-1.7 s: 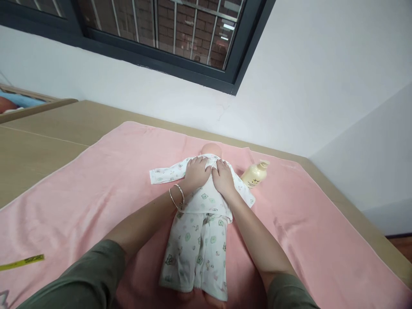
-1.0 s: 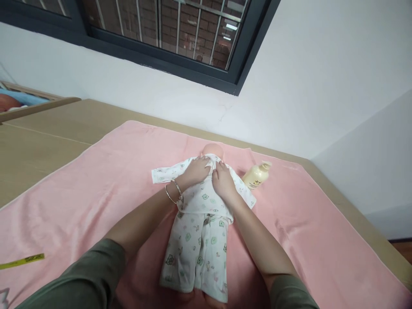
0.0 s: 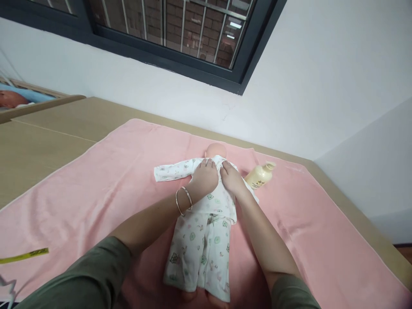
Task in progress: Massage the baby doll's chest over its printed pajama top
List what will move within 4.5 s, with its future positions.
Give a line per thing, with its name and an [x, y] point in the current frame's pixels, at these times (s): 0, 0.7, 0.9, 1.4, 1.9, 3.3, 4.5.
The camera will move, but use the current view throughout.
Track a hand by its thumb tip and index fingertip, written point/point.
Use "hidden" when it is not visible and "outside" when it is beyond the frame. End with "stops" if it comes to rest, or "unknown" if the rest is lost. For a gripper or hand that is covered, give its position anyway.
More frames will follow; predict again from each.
left hand: [214, 173]/[214, 163] [212, 164]/[215, 162] [212, 164]/[214, 161] [214, 166]/[214, 161] stops

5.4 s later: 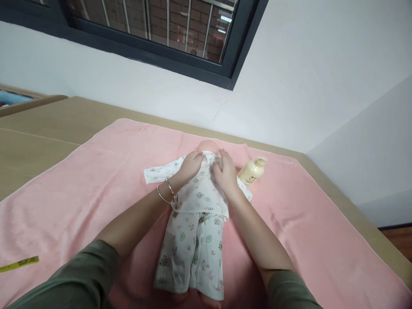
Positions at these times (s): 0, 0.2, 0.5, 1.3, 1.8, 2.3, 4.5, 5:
left hand: [202, 154]/[206, 157] [198, 148]/[203, 151] [200, 150]/[205, 153] [247, 164]/[250, 163] [244, 144]/[250, 152] [222, 150]/[233, 154] unknown
right hand: [212, 163]/[216, 149] [205, 166]/[207, 154] [203, 167]/[205, 156] [278, 153]/[278, 142] [269, 163]/[259, 156] [255, 166]/[252, 158] unknown

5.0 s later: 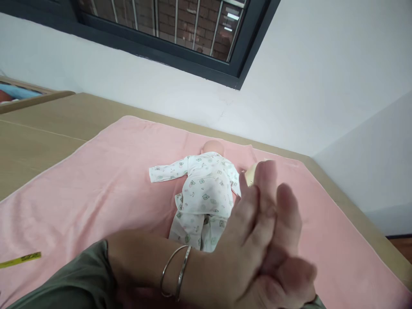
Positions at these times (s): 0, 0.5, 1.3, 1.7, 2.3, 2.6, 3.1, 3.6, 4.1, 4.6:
left hand: [294, 299]/[275, 202] [238, 167]/[228, 134] [204, 159]/[209, 157] [203, 157]/[209, 156] [201, 157]/[207, 155] [204, 157]/[209, 155] [211, 164]/[211, 158] [212, 165]/[213, 163] [213, 168]/[214, 161] [213, 169]/[212, 160]
right hand: [234, 250]/[273, 181] [209, 213]/[228, 173] [212, 168]/[215, 158] [215, 164]/[217, 156] [214, 167]/[219, 159] [208, 167]/[205, 158] [215, 171]/[217, 171] [217, 166]/[215, 161] [219, 165]/[218, 160] [220, 165]/[216, 164]

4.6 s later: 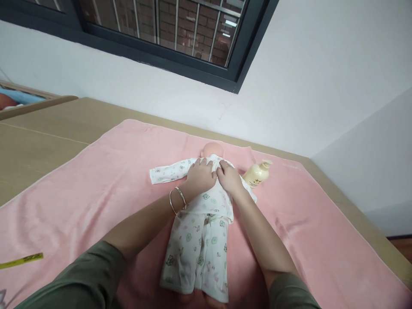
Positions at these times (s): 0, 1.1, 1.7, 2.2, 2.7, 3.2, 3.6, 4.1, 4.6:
left hand: [213, 171]/[211, 161] [207, 165]/[209, 161] [209, 165]/[210, 159] [210, 168]/[214, 169] [211, 173]/[215, 170] [209, 169]/[210, 165] [207, 164]/[209, 164] [209, 167]/[209, 162] [205, 163]/[206, 160]
right hand: [219, 167]/[216, 166] [211, 174]/[212, 164] [215, 166]/[214, 159] [215, 169]/[213, 162] [218, 165]/[212, 164] [216, 168]/[214, 162] [211, 173]/[212, 164] [215, 165]/[217, 158] [208, 175]/[211, 165]

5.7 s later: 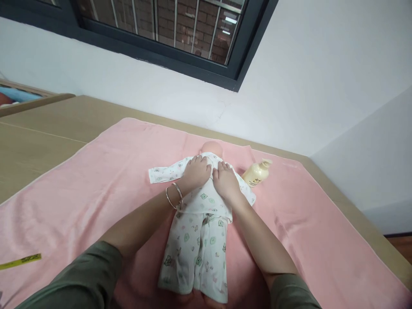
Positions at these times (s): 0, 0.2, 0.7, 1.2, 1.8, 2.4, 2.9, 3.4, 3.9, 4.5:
left hand: [209, 164]/[208, 161] [206, 161]/[206, 161] [207, 164]/[207, 157] [206, 163]/[209, 161] [205, 162]/[207, 160] [208, 166]/[209, 161] [207, 164]/[210, 157] [203, 151]/[209, 152] [201, 148]/[206, 148] [228, 157]/[240, 169]
right hand: [214, 169]/[217, 162] [209, 172]/[210, 163] [214, 166]/[216, 158] [210, 173]/[211, 163] [210, 175]/[209, 165] [214, 176]/[211, 168] [214, 166]/[215, 158] [208, 170]/[209, 158] [206, 171]/[206, 161] [283, 156]/[279, 143]

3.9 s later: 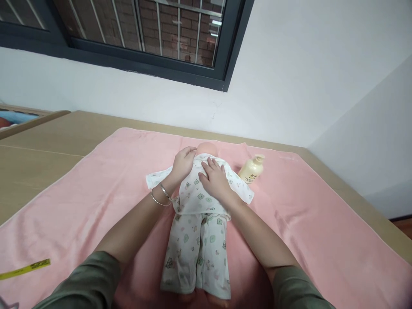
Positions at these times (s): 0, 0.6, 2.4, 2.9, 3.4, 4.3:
left hand: [194, 150]/[199, 149] [219, 156]/[233, 166] unknown
right hand: [200, 172]/[200, 162] [270, 149]/[267, 137] [218, 209]/[253, 161] [178, 278]/[185, 203] [165, 271]/[168, 222] [205, 165]/[202, 158]

